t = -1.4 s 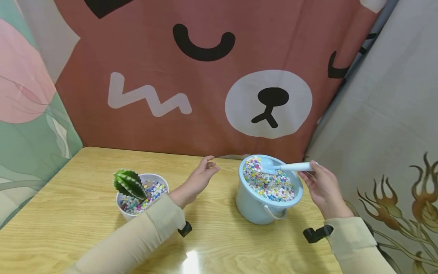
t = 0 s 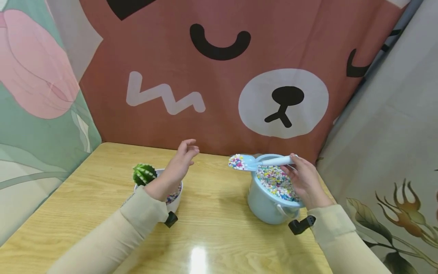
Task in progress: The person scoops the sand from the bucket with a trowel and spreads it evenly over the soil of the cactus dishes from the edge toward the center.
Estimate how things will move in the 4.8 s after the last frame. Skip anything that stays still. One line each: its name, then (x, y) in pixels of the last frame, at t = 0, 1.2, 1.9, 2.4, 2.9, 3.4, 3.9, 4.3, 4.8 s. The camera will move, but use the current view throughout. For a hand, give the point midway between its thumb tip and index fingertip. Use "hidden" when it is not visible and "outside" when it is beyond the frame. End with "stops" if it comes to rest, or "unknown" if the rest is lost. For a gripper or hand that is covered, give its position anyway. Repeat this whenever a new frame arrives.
light blue plastic trowel: (261, 163) (248, 162) (235, 161) (222, 161) (214, 163) (208, 165) (204, 165) stops
left hand: (199, 144) (117, 111) (125, 142) (134, 154) (144, 165) (147, 171) (147, 174) (148, 173) (142, 180)
right hand: (292, 154) (277, 151) (263, 149) (250, 148) (242, 150) (236, 151) (231, 151) stops

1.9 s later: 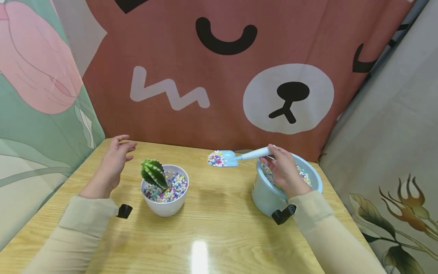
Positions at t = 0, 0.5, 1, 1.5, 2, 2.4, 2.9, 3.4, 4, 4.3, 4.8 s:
light blue plastic trowel: (241, 158) (227, 157) (219, 160) (214, 161) (210, 162) stops
left hand: (132, 138) (140, 150) (150, 161) (153, 168) (153, 170) (154, 170) (148, 176) (149, 176) (150, 176) stops
right hand: (270, 145) (256, 145) (248, 146) (242, 147) (237, 147) (235, 148) (234, 148) (234, 146) (233, 143) stops

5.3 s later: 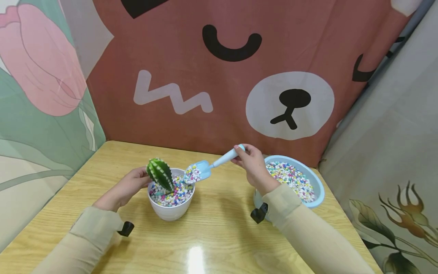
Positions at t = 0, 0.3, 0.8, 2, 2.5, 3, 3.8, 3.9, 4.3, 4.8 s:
right hand: (237, 147) (237, 147) (235, 145) (235, 144) (235, 145) (235, 144) (229, 139) stops

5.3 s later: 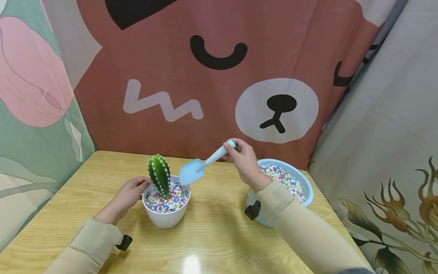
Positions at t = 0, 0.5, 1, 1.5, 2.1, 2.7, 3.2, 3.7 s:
light blue plastic trowel: (206, 163) (214, 161) (228, 160) (244, 161) (260, 162) (278, 166) (289, 171) hidden
left hand: (153, 182) (148, 173) (136, 160) (131, 152) (131, 143) (160, 146) (199, 163) unknown
right hand: (226, 143) (239, 144) (256, 146) (273, 149) (292, 155) (311, 159) (325, 165) unknown

